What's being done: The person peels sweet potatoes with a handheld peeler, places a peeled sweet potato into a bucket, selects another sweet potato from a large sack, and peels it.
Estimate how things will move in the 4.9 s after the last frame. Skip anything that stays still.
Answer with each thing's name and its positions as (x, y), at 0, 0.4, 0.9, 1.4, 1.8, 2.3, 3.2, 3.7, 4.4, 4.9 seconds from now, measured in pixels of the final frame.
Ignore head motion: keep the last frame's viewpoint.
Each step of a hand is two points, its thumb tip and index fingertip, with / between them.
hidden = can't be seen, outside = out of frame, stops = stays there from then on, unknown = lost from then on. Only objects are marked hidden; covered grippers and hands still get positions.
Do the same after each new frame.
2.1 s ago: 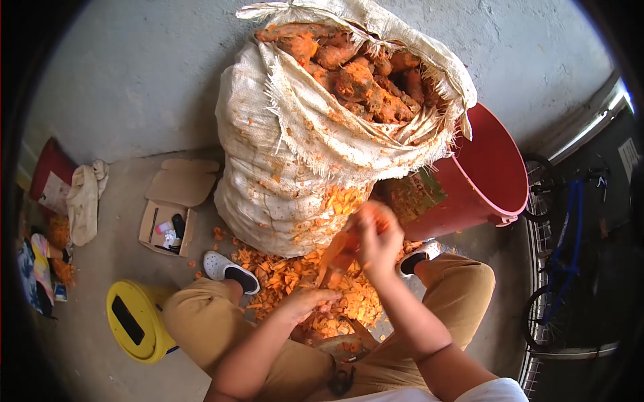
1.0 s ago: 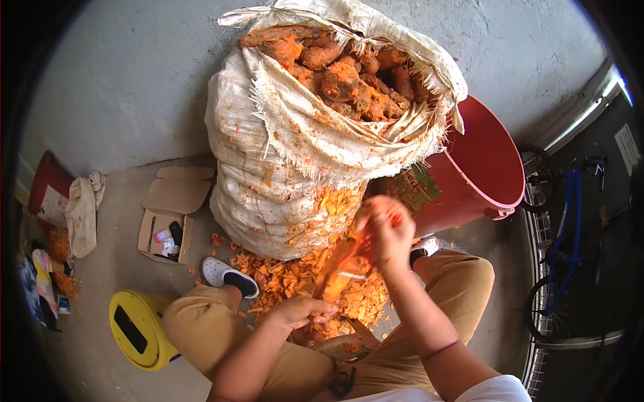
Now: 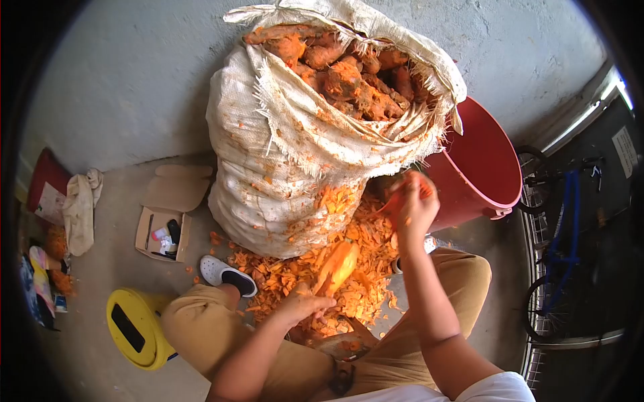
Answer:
peeled orange sweet potato: (336, 269) (337, 271) (340, 267) (341, 261) (328, 258) (335, 264) (327, 269) (329, 267) (325, 291) (328, 284)
red handheld peeler: (394, 206) (391, 207) (392, 236) (362, 248) (373, 228) (357, 227) (340, 299) (375, 248) (371, 218) (356, 223)
left hand: (334, 303)/(332, 300) (333, 305)/(329, 301) (330, 296)/(337, 295) (334, 285)/(325, 270) (334, 282)/(327, 273) (341, 287)/(334, 287) (340, 282)/(326, 253) (342, 286)/(324, 261) (331, 293)/(325, 283) (327, 288)/(322, 279)
right hand: (415, 177)/(408, 176) (414, 184)/(409, 183) (408, 205)/(400, 205) (379, 219)/(369, 217) (399, 203)/(390, 202) (377, 192)/(371, 192) (339, 254)/(318, 264) (390, 215)/(380, 216) (396, 187)/(386, 189) (376, 194)/(367, 196)

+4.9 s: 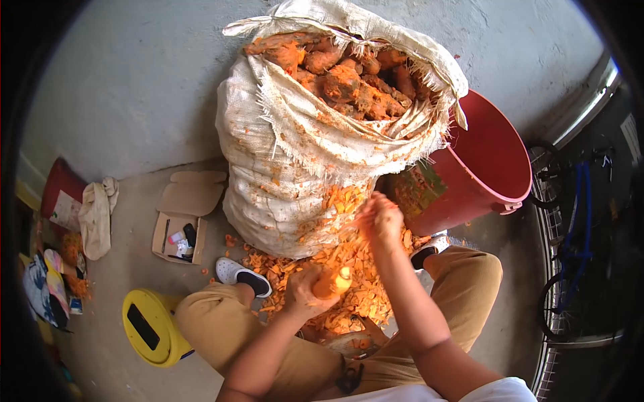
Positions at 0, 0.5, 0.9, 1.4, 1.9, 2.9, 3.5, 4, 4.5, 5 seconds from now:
peeled orange sweet potato: (333, 280) (337, 272) (334, 284) (336, 271) (342, 279) (336, 284) (337, 293) (317, 275) (342, 268) (336, 262)
red handheld peeler: (361, 221) (357, 240) (382, 222) (356, 246) (378, 230) (382, 229) (363, 235) (347, 286) (371, 262) (372, 238)
left hand: (332, 284)/(327, 275) (337, 280)/(330, 265) (339, 291)/(332, 276) (345, 282)/(342, 269) (347, 291)/(345, 280) (335, 287)/(325, 270) (341, 302)/(342, 288) (341, 285)/(327, 254) (325, 276)/(334, 255) (340, 282)/(336, 271)
right hand: (380, 192)/(372, 194) (371, 208)/(364, 207) (396, 192)/(390, 193) (380, 210)/(369, 209) (396, 196)/(387, 196) (395, 202)/(388, 204) (381, 199)/(372, 201) (340, 249)/(328, 261) (358, 234)/(351, 234) (385, 205)/(379, 202)

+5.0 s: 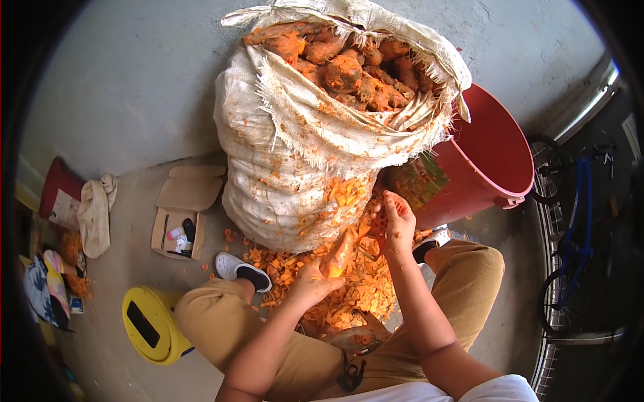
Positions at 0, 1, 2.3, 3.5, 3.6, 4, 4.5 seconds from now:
peeled orange sweet potato: (338, 256) (334, 260) (335, 276) (340, 270) (340, 267) (348, 274) (338, 276)
red handheld peeler: (374, 231) (350, 247) (353, 251) (396, 209) (385, 229) (402, 208) (355, 256)
left hand: (343, 277)/(338, 265) (340, 281)/(338, 274) (341, 285)/(355, 282) (329, 276)/(356, 287) (337, 276)/(357, 281) (349, 276)/(354, 273) (325, 253)/(357, 274)
right hand: (388, 198)/(382, 195) (366, 208)/(360, 202) (364, 203)/(357, 199) (424, 172)/(415, 166) (411, 187)/(403, 181) (434, 179)/(428, 173) (374, 214)/(367, 207)

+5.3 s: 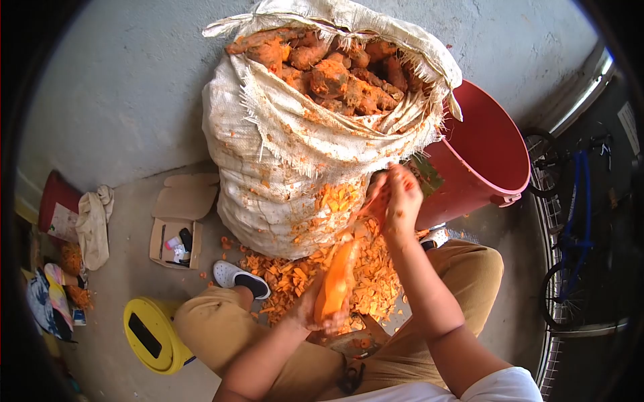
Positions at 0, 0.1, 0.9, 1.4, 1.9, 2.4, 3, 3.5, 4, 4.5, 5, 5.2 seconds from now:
peeled orange sweet potato: (336, 281) (337, 285) (340, 272) (334, 276) (333, 277) (336, 281) (338, 286) (336, 280) (325, 272) (326, 270) (337, 273) (339, 273)
red handheld peeler: (371, 209) (388, 195) (378, 231) (360, 245) (361, 245) (358, 232) (394, 201) (394, 208) (378, 238) (371, 239) (366, 229) (361, 228)
left hand: (314, 267)/(346, 297) (315, 272)/(347, 305) (351, 287)/(339, 273) (341, 280)/(327, 267) (341, 288)/(331, 275) (347, 311)/(346, 295) (347, 308)/(342, 287) (347, 303)/(340, 281) (331, 279)/(318, 256) (316, 269)/(329, 264) (328, 295)/(348, 272) (334, 297)/(344, 262)
right hand: (398, 167)/(388, 167) (413, 158)/(404, 156) (407, 190)/(398, 186) (386, 197)/(377, 196) (383, 195)/(372, 194) (369, 181)/(360, 181) (417, 164)/(407, 167) (411, 173)/(405, 171) (387, 206)/(378, 209) (387, 206)/(377, 208) (392, 193)/(381, 191) (386, 193)/(374, 191)

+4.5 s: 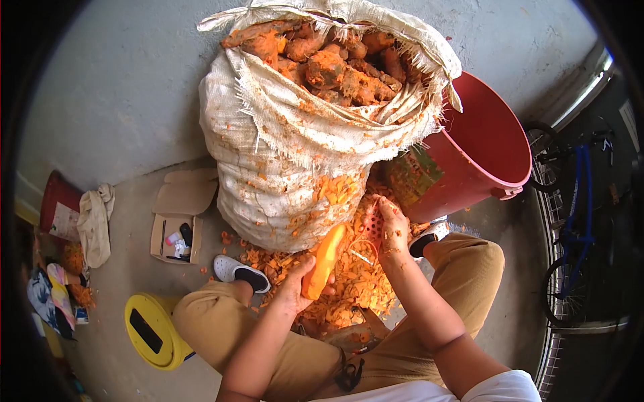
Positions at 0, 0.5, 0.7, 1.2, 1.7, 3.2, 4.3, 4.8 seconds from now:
peeled orange sweet potato: (323, 262) (334, 266) (336, 266) (325, 274) (324, 264) (321, 267) (325, 279) (325, 275)
red handheld peeler: (369, 231) (363, 220) (358, 219) (337, 234) (368, 204) (359, 216) (338, 246) (335, 249)
left hand: (313, 261)/(326, 257) (325, 288)/(346, 265) (331, 290)/(341, 255) (337, 281)/(336, 261) (332, 282)/(335, 263) (324, 285)/(336, 266) (316, 256)/(338, 263) (317, 253)/(340, 266)
right hand: (385, 197)/(375, 199) (390, 184)/(379, 182) (383, 184)/(372, 182) (353, 186)/(343, 184) (398, 162)/(384, 164) (378, 176)/(372, 175) (355, 208)/(349, 200) (353, 216)/(350, 205)

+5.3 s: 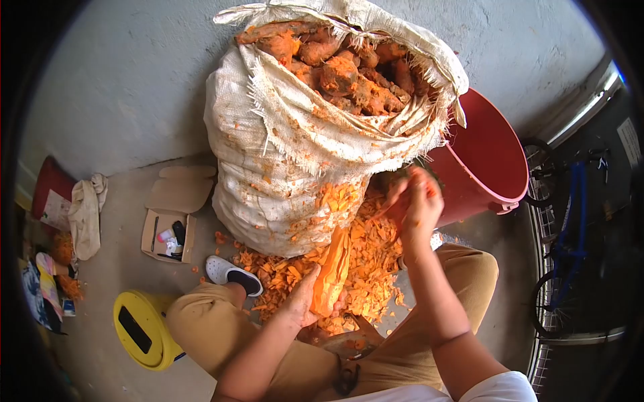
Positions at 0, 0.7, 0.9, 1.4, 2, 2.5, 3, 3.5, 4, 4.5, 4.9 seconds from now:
red handheld peeler: (392, 210) (366, 235) (337, 257) (407, 194) (343, 259) (401, 211) (346, 249) (401, 208) (382, 237) stops
left hand: (315, 263)/(341, 274) (309, 261)/(336, 269) (313, 261)/(337, 272) (314, 273)/(339, 286) (315, 263)/(342, 274) (315, 267)/(343, 281) (316, 266)/(343, 280) (311, 263)/(338, 275) (330, 283)/(340, 271) (326, 279)/(333, 270) (336, 292)/(333, 256)
right hand: (421, 172)/(409, 170) (392, 192)/(381, 189) (352, 221)/(345, 214) (437, 165)/(432, 162) (364, 225)/(361, 215) (426, 179)/(421, 175) (367, 216)/(365, 206) (423, 175)/(415, 173) (401, 199)/(389, 198) (403, 204)/(392, 200) (407, 206)/(397, 204)

